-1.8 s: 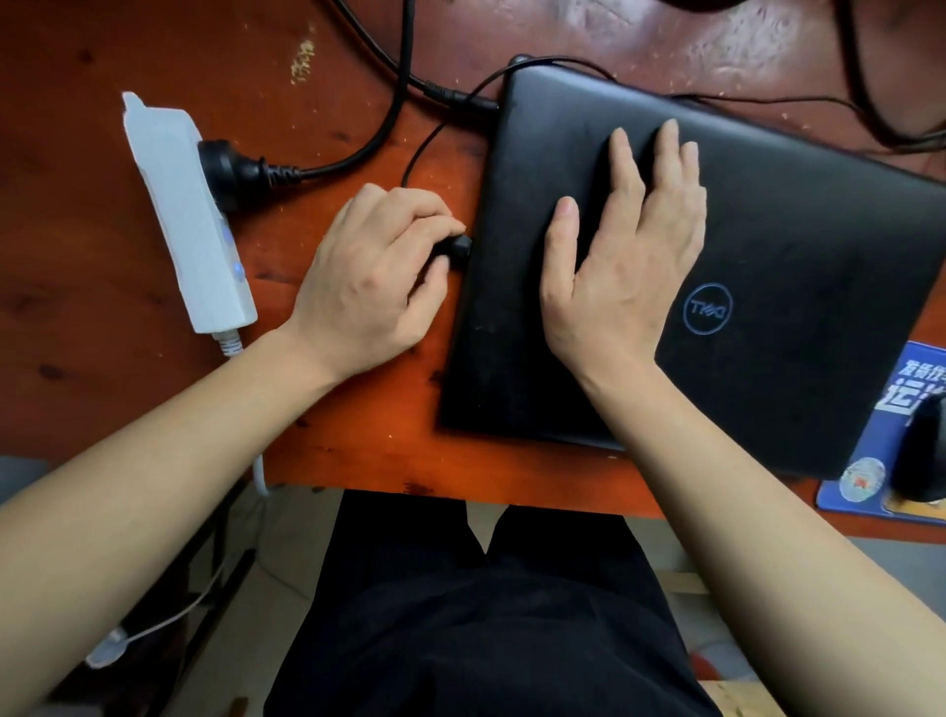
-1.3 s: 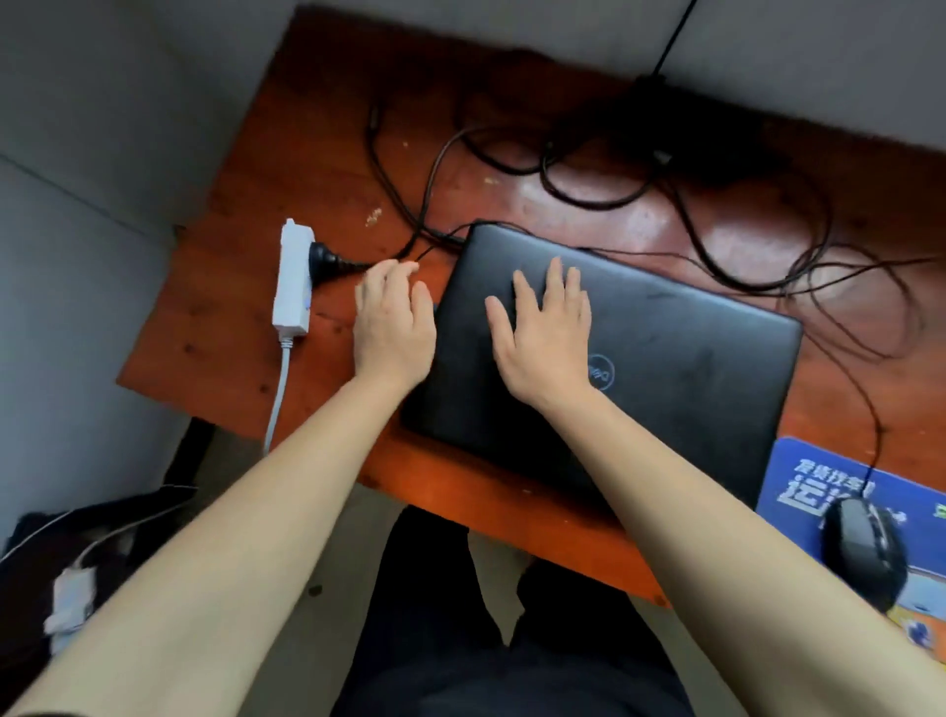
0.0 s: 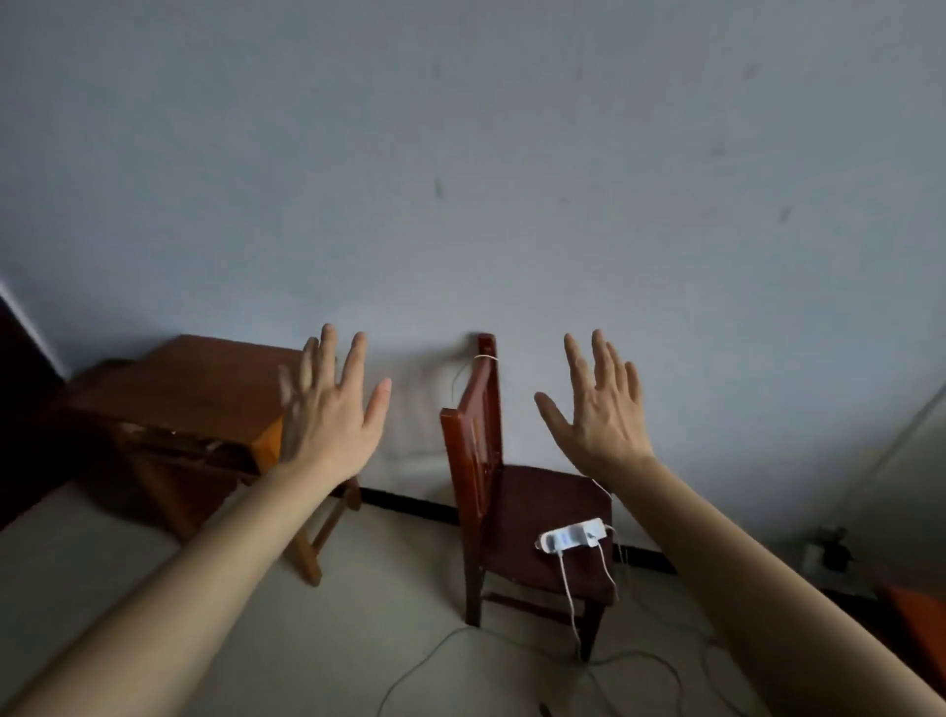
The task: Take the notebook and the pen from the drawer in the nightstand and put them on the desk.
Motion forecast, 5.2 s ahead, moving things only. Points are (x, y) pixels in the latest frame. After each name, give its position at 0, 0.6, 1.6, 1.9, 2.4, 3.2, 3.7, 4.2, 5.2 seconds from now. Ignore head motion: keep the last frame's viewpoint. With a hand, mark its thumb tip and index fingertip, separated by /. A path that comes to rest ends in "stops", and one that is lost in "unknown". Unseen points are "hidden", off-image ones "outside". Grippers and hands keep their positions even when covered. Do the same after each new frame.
wooden nightstand drawer: hidden hidden hidden hidden hidden hidden (65, 439) (62, 442) (44, 448)
left hand: (382, 382)/(357, 342) (155, 360)/(117, 341) outside outside outside (19, 387)/(8, 387) (35, 412)/(38, 430) (28, 431)/(22, 437) (40, 447)/(44, 435)
right hand: (541, 390)/(574, 335) (270, 330)/(285, 299) (8, 340)/(23, 311) (28, 339)/(48, 314) (35, 309)/(65, 294) (47, 421)/(81, 423) (91, 456)/(122, 453) (82, 464)/(108, 463) (76, 459)/(100, 454)

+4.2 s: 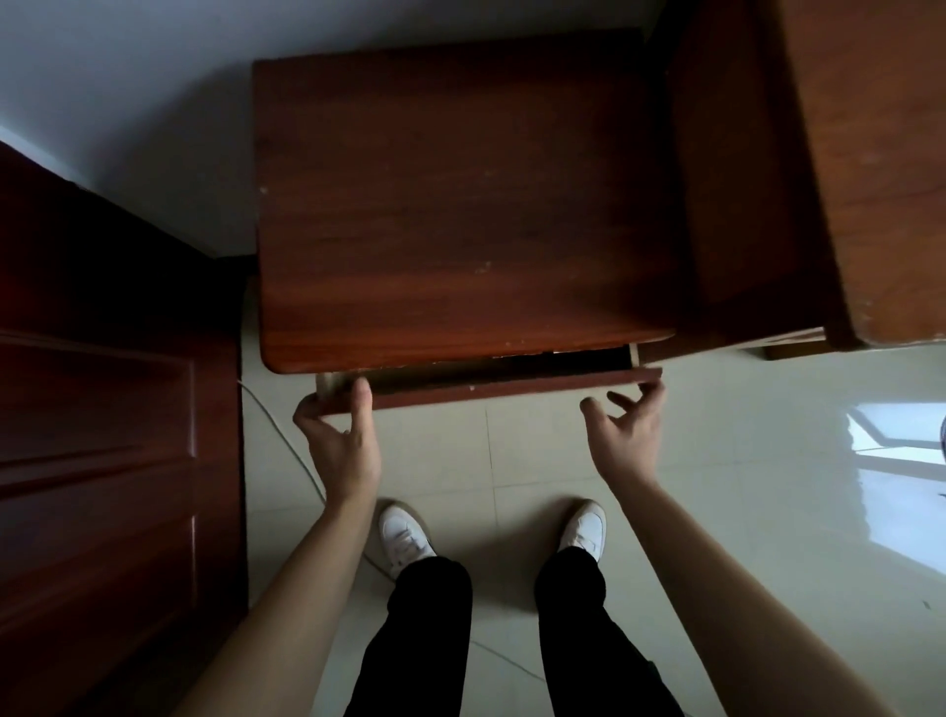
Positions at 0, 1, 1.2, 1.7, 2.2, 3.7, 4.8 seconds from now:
gray ring-bound notebook: hidden (465, 382) (461, 378) (470, 395) (491, 478) (409, 219) (409, 219)
black and gray pen: hidden (441, 399) (441, 399) hidden hidden (448, 417) (483, 189)
wooden nightstand drawer: (485, 377) (480, 412) stops
left hand: (358, 384)/(334, 397) (420, 402)/(369, 367) (412, 375)/(355, 364) (393, 367)/(378, 399) (398, 498)/(392, 536) (341, 419)/(322, 335) (382, 465)/(355, 492)
right hand: (588, 403)/(632, 374) (561, 397)/(574, 361) (528, 371)/(563, 356) (548, 358)/(562, 379) (592, 493)/(605, 520) (449, 415)/(464, 411) (581, 444)/(666, 453)

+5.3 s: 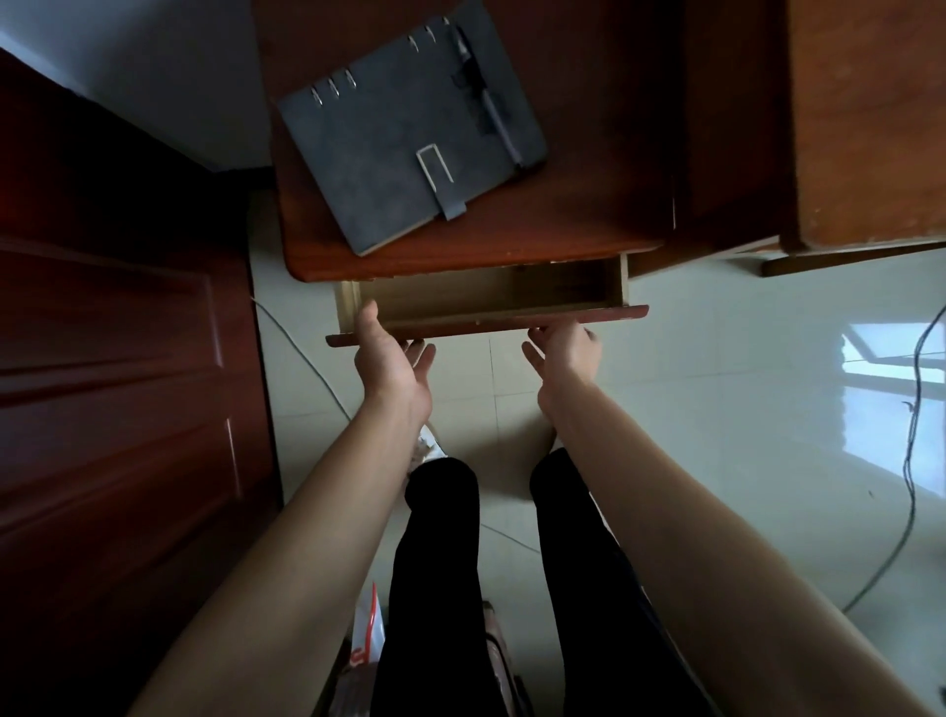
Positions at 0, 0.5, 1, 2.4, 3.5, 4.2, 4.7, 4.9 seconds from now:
gray ring-bound notebook: (412, 129) (412, 129) (419, 133) outside outside outside outside outside
black and gray pen: (486, 95) (486, 95) (484, 97) outside outside outside outside outside
wooden nightstand drawer: (485, 302) (475, 271) hidden hidden hidden hidden hidden hidden
left hand: (377, 302)/(396, 318) (380, 269)/(389, 288) (384, 63)/(332, 42) unknown
right hand: (554, 333)/(549, 322) (550, 266)/(548, 265) (487, 131)/(523, 121) outside outside outside outside outside

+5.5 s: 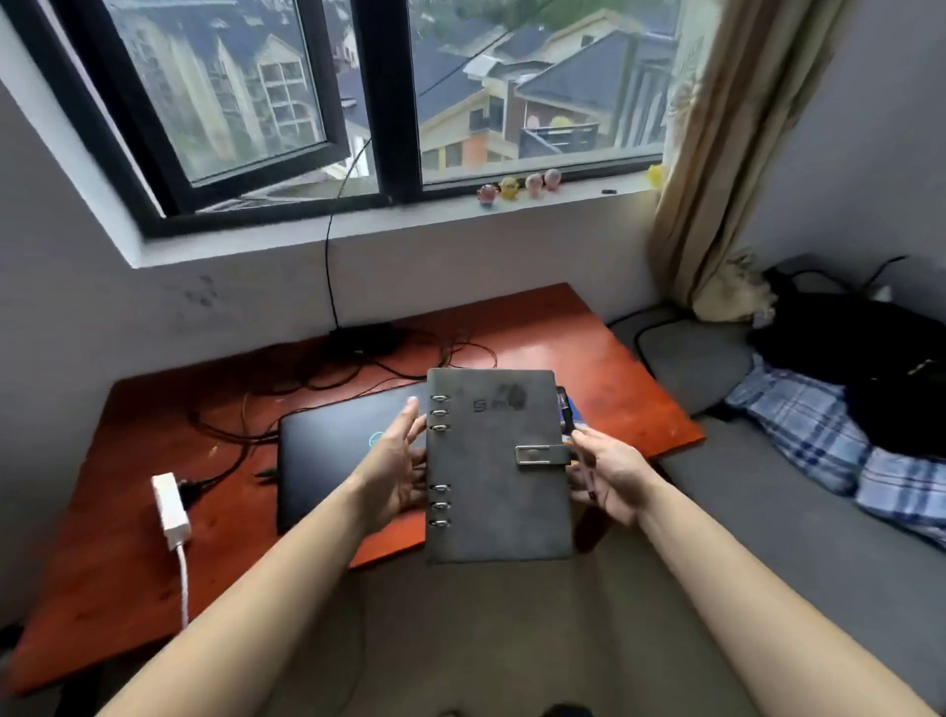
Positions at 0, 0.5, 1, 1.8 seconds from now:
gray ring-bound notebook: (497, 464) (547, 334) (552, 336) (551, 341)
black and gray pen: (575, 441) (587, 322) (576, 317) (516, 362)
left hand: (417, 401)/(442, 414) (499, 300)/(522, 318) (511, 311)/(518, 340) (472, 370)/(444, 366)
right hand: (570, 436)/(549, 433) (585, 323)/(572, 325) (578, 321)/(566, 321) (513, 356)/(513, 355)

